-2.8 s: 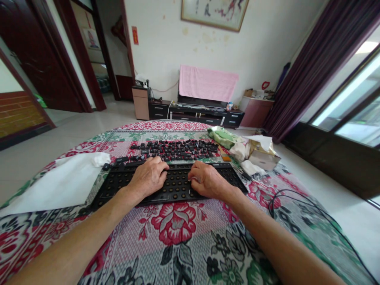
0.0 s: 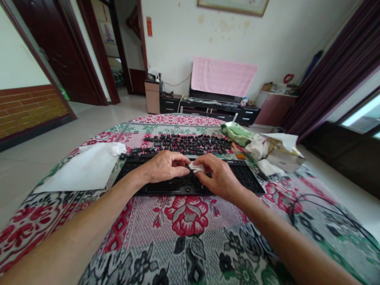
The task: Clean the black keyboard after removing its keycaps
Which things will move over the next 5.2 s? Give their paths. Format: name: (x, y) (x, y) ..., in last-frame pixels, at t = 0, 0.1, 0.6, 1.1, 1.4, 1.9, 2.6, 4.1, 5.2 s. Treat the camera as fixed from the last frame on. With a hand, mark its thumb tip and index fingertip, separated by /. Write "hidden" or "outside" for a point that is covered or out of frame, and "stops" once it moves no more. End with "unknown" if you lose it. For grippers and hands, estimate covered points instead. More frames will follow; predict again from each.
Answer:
small crumpled white wipe: (196, 168) (193, 165) (180, 161) (178, 162) (173, 155) (172, 152) (163, 158) (125, 164) (133, 173)
left hand: (187, 171)/(191, 168) (196, 172)/(197, 170) (182, 163)/(184, 159) (178, 164)/(181, 164) (174, 158)/(177, 157) (172, 152)/(176, 154) (161, 157)/(165, 157) (121, 166)/(128, 164) (134, 175)/(138, 175)
right hand: (200, 172)/(194, 168) (197, 170)/(195, 164) (208, 165)/(202, 160) (207, 169)/(200, 164) stops

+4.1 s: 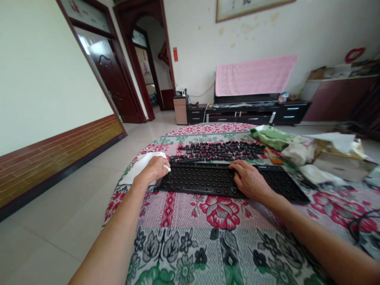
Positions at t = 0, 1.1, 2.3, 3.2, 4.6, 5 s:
small crumpled white wipe: (167, 168) (174, 175) (220, 182) (199, 180) (224, 187) (214, 179)
left hand: (165, 170)/(169, 168) (175, 176)/(177, 176) (217, 181)/(222, 182) (196, 181)/(201, 183) (222, 187)/(227, 188) (215, 181)/(218, 182)

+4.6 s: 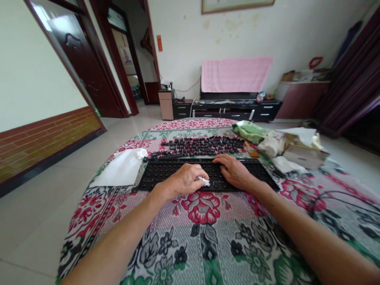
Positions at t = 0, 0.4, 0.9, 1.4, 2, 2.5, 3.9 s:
small crumpled white wipe: (205, 181) (195, 175) (194, 181) (194, 171) (223, 164) (290, 172) (295, 177)
left hand: (204, 182)/(208, 182) (197, 176)/(200, 177) (190, 183)/(197, 185) (194, 171)/(196, 163) (196, 166)/(198, 161) (184, 162)/(189, 162) (190, 168)/(189, 165)
right hand: (223, 167)/(213, 164) (223, 167)/(213, 164) (223, 167)/(213, 164) (214, 170)/(208, 162) (230, 165)/(221, 162) (298, 172)/(286, 167) (232, 159)/(230, 162)

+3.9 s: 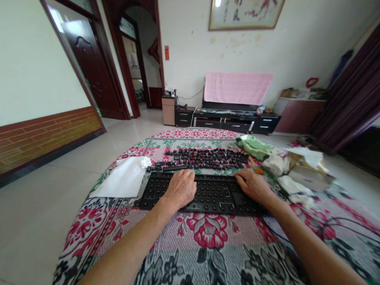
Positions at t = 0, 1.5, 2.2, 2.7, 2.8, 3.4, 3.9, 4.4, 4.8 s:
black keycap: hidden (238, 165) (243, 165) (277, 193) (280, 198) (278, 207) (272, 201) (276, 200) (277, 199)
left hand: (196, 183)/(194, 179) (194, 182)/(194, 177) (195, 182)/(194, 178) (213, 193)/(208, 177) (220, 200)/(216, 182) (258, 221)/(255, 201) (253, 213)/(252, 195) stops
right hand: (237, 176)/(235, 177) (241, 164)/(242, 166) (246, 164)/(247, 167) (278, 194)/(278, 197) (281, 200)/(283, 203) (280, 209)/(282, 208) (272, 202)/(277, 202) (273, 199)/(277, 200) (276, 200)/(277, 200)

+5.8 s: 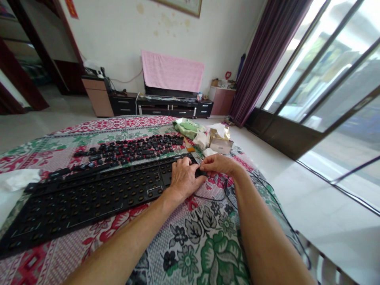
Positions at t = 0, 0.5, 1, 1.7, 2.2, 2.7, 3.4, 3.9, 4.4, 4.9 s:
left hand: (205, 177)/(200, 169) (202, 176)/(197, 170) (203, 176)/(197, 170) (203, 177)/(197, 170) (202, 175)/(198, 171) (204, 176)/(198, 171) (204, 177)/(200, 174) (203, 176)/(199, 174) (204, 177)/(198, 172) (189, 179)/(180, 165)

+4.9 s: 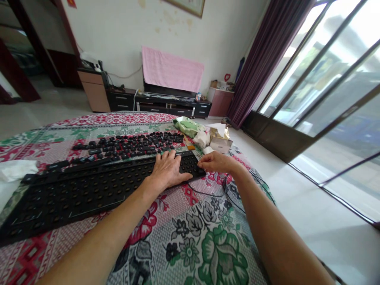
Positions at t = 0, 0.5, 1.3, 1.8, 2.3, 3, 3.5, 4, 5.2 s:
left hand: (191, 175)/(181, 161) (192, 177)/(181, 160) (193, 184)/(182, 161) (192, 184)/(181, 160) (193, 184)/(181, 161) (193, 184)/(182, 161) (192, 184)/(182, 161) (193, 183)/(182, 161) (170, 174)/(162, 162)
right hand: (202, 167)/(199, 169) (197, 168)/(197, 171) (208, 168)/(203, 164) (206, 169)/(200, 166) (206, 171)/(199, 170) (204, 170)/(198, 169) (202, 170)/(198, 169) (202, 168)/(198, 168) (174, 149)/(172, 147)

